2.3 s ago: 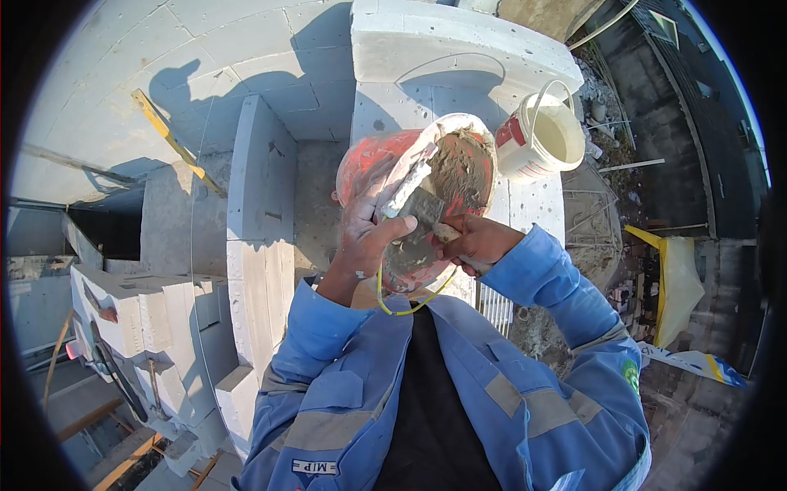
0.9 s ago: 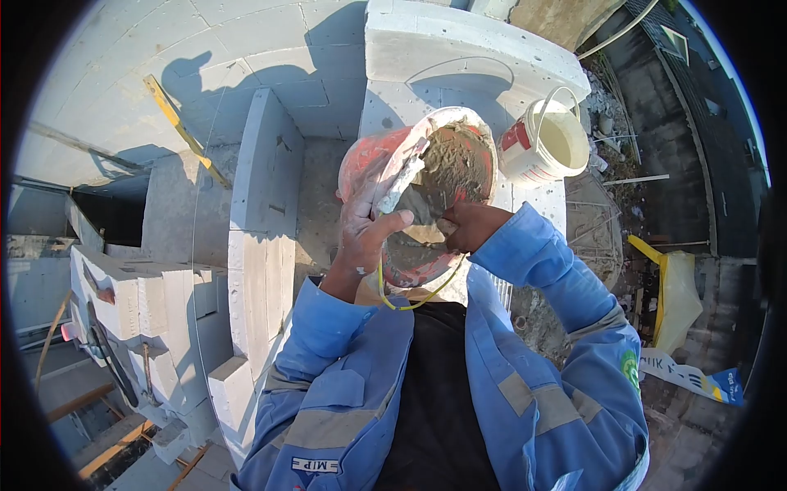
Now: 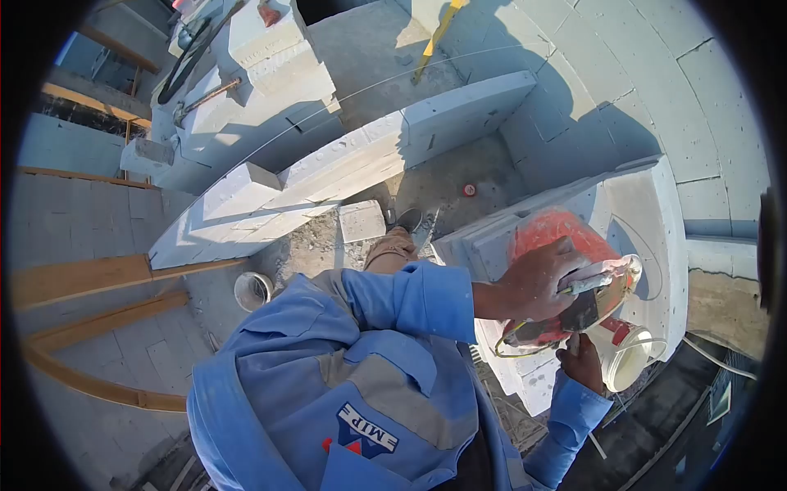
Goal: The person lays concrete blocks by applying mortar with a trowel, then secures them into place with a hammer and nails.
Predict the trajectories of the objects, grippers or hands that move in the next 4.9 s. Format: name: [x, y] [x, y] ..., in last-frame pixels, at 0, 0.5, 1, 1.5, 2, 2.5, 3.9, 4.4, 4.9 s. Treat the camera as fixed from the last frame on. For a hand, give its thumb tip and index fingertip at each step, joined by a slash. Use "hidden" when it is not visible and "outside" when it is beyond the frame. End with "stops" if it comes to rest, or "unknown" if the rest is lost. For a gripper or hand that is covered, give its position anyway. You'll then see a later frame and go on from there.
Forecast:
red mortar bucket: [569, 273] [486, 221] [325, 187] [286, 195] [282, 222] [289, 239] [249, 257] [265, 223] [293, 210]
wooden-handled trowel: [575, 327] [512, 288] [375, 188] [327, 197] [303, 194] [309, 212] [295, 218] [308, 202] [316, 165]
left hand: [567, 296]/[582, 267] [494, 232]/[486, 207] [323, 203]/[314, 197] [265, 222]/[259, 219] [259, 258]/[251, 262] [265, 275]/[257, 274] [254, 269]/[245, 270] [266, 246]/[257, 248] [285, 237]/[278, 242]
right hand: [562, 352]/[570, 336] [506, 317]/[497, 295] [410, 220]/[402, 201] [336, 207]/[341, 199] [335, 150]/[337, 152] [300, 164]/[299, 170] [311, 207]/[297, 205] [332, 200]/[322, 200] [347, 163]/[345, 165]

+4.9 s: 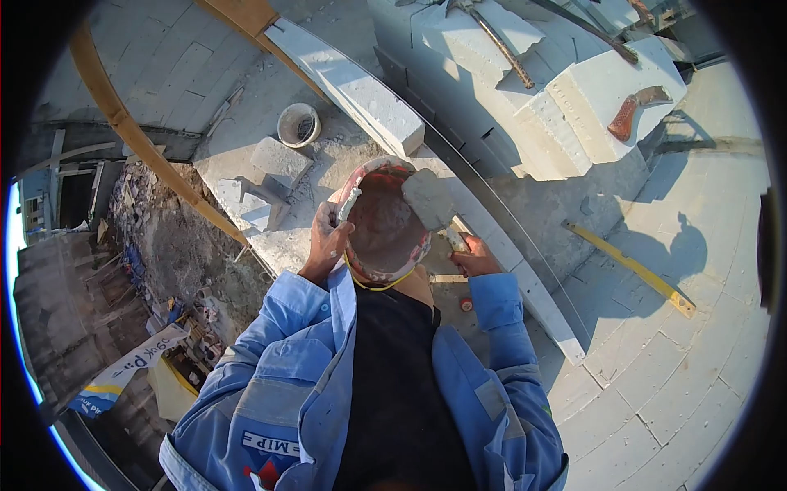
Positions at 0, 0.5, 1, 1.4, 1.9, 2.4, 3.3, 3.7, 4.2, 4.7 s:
red mortar bucket: [382, 221] [359, 222] [352, 219] [357, 215] [346, 222] [345, 226] [355, 228] [353, 228] [341, 217] [336, 226]
wooden-handled trowel: [443, 214] [455, 189] [496, 242] [497, 242] [473, 168] [456, 157] [487, 220] [491, 241] [422, 203] [433, 212]
left hand: [350, 226]/[343, 216] [325, 232]/[318, 222] [311, 226]/[307, 218] [317, 222]/[313, 211] [304, 233]/[298, 227] [306, 236]/[301, 231] [319, 233]/[314, 226] [316, 231]/[312, 224] [302, 225]/[299, 219] [302, 233]/[297, 229]
right hand: [450, 256]/[449, 245] [460, 214]/[467, 195] [495, 274]/[502, 255] [486, 277]/[498, 262] [474, 196]/[487, 183] [469, 191]/[475, 175] [490, 256]/[497, 235] [484, 273]/[496, 257] [422, 232]/[434, 224] [436, 236]/[447, 225]

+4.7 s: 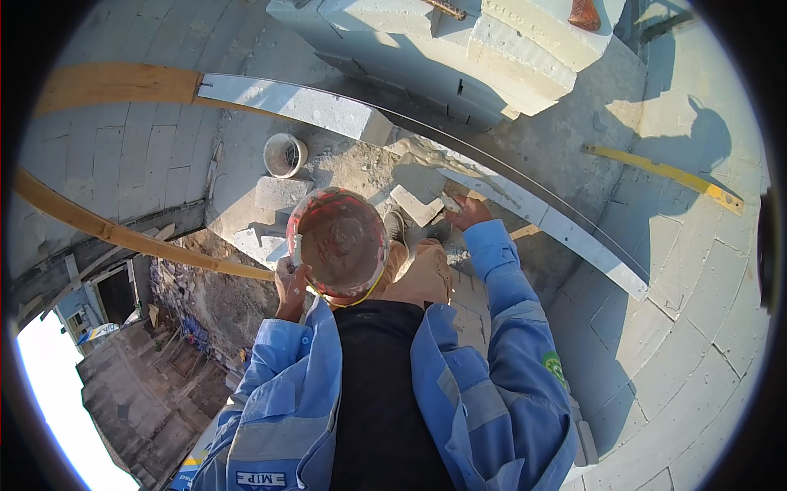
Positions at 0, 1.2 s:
red mortar bucket: [337, 245] [358, 242]
wooden-handled trowel: [433, 191] [493, 204]
left hand: [305, 265]/[300, 263] [321, 260]/[316, 254]
right hand: [445, 216]/[453, 199] [507, 230]/[513, 226]

